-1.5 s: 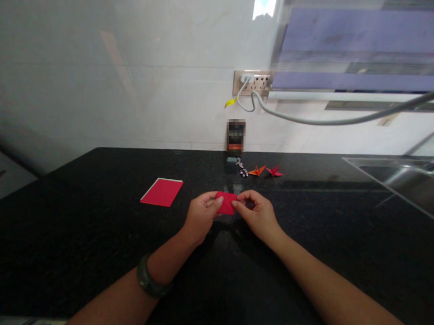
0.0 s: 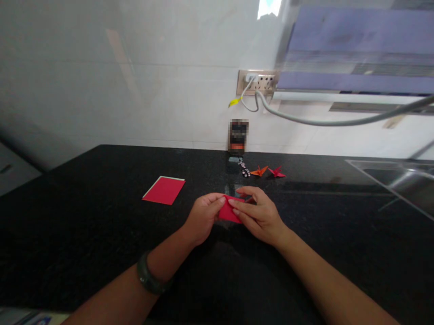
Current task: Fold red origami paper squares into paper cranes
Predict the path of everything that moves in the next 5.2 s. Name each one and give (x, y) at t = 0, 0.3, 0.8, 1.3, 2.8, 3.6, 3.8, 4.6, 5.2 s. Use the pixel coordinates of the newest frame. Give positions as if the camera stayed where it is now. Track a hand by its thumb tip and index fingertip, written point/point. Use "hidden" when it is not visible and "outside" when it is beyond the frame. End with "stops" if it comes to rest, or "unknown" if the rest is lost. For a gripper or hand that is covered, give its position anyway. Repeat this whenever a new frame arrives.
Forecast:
folded red origami paper: (230, 210) (230, 212) (230, 215) (230, 210) (231, 211) (233, 211) (233, 209) (229, 200) (232, 201)
left hand: (228, 199)/(232, 201) (229, 201)/(233, 203) (229, 200)/(231, 207) (230, 200)/(229, 204) (231, 202)/(229, 207) (234, 208)/(231, 213) (233, 206)/(232, 211) (228, 200)/(228, 203) (235, 204)/(233, 206)
right hand: (240, 211)/(229, 203) (241, 214)/(228, 207) (238, 217)/(227, 211) (229, 207)/(236, 215) (229, 212)/(234, 218) (236, 204)/(237, 213) (238, 200)/(234, 202) (237, 208)/(232, 207) (239, 202)/(238, 207)

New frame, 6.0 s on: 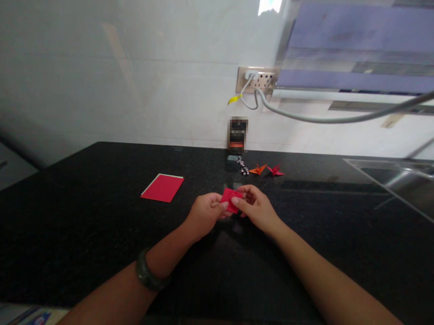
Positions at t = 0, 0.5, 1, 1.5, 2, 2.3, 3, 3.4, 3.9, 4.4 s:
folded red origami paper: (232, 200) (233, 210) (234, 206) (233, 208) (232, 207) (232, 203) (227, 198) (220, 197) (230, 205) (227, 205)
left hand: (232, 203)/(231, 205) (231, 204)/(229, 193) (235, 207)/(229, 214) (232, 203)/(227, 211) (233, 203)/(230, 210) (230, 203)/(226, 217) (229, 195)/(234, 204) (223, 192)/(229, 195) (228, 197)/(232, 202) (227, 196)/(231, 198)
right hand: (233, 200)/(237, 195) (227, 219)/(228, 223) (225, 216)/(227, 220) (223, 217)/(227, 221) (228, 210)/(230, 217) (230, 207)/(233, 214) (230, 210)/(227, 202) (232, 203)/(232, 192) (233, 203)/(237, 207) (236, 202)/(228, 196)

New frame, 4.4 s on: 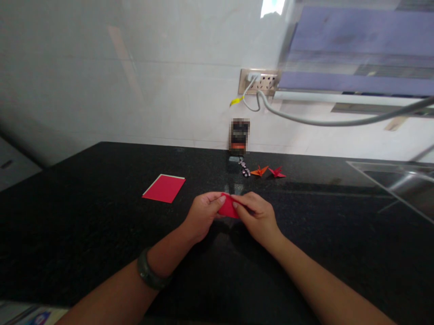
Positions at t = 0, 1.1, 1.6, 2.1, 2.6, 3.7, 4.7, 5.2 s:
folded red origami paper: (229, 207) (228, 208) (227, 209) (227, 210) (226, 208) (226, 200) (234, 199) (232, 199)
right hand: (238, 204)/(229, 198) (232, 208)/(232, 200) (233, 207)/(231, 207) (233, 207)/(231, 209) (234, 208)/(232, 211) (234, 215)/(230, 199) (239, 202)/(235, 204) (238, 203)/(236, 203)

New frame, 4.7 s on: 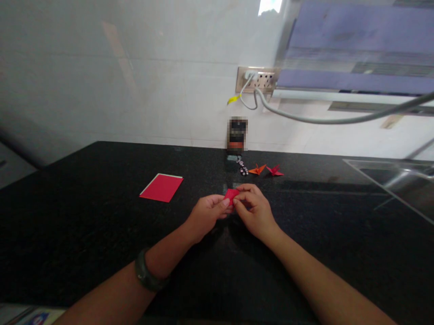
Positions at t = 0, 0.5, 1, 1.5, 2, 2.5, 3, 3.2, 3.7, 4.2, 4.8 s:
folded red origami paper: (231, 198) (230, 198) (232, 207) (229, 207) (225, 213) (229, 206) (231, 201) (227, 210) (231, 205) (230, 205) (231, 211)
left hand: (233, 201)/(235, 203) (231, 203)/(232, 205) (231, 210)/(230, 211) (232, 204)/(229, 206) (224, 195)/(225, 207) (228, 202)/(227, 211) (228, 203)/(224, 217) (232, 206)/(229, 206) (235, 213)/(231, 217) (229, 201)/(228, 200) (230, 206)/(226, 201)
right hand: (237, 201)/(233, 203) (236, 201)/(233, 202) (231, 207)/(238, 214) (226, 210)/(232, 216) (223, 217)/(230, 223) (226, 209)/(232, 217) (228, 204)/(232, 212) (225, 214)/(234, 221) (230, 203)/(234, 207) (232, 203)/(234, 205) (233, 205)/(233, 201)

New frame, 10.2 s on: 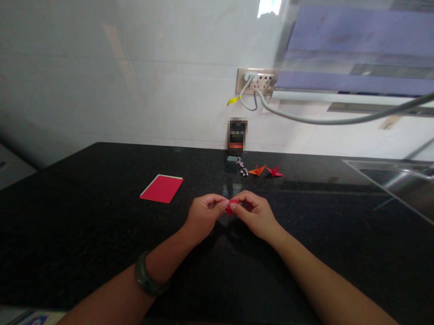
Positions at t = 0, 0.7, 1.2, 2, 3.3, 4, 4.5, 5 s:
folded red origami paper: (231, 207) (230, 213) (231, 205) (233, 205) (227, 203) (227, 196) (232, 200) (229, 197)
left hand: (231, 202)/(230, 204) (231, 205)/(229, 209) (234, 207)/(234, 217) (231, 206)/(235, 208) (230, 200)/(231, 203) (229, 204)/(227, 196) (232, 205)/(231, 203) (228, 199)/(225, 197)
right hand: (232, 205)/(231, 206) (232, 208)/(234, 212) (236, 199)/(235, 205) (236, 196)/(236, 204) (230, 205)/(232, 201) (228, 206)/(233, 199) (233, 204)/(234, 194) (237, 199)/(230, 200)

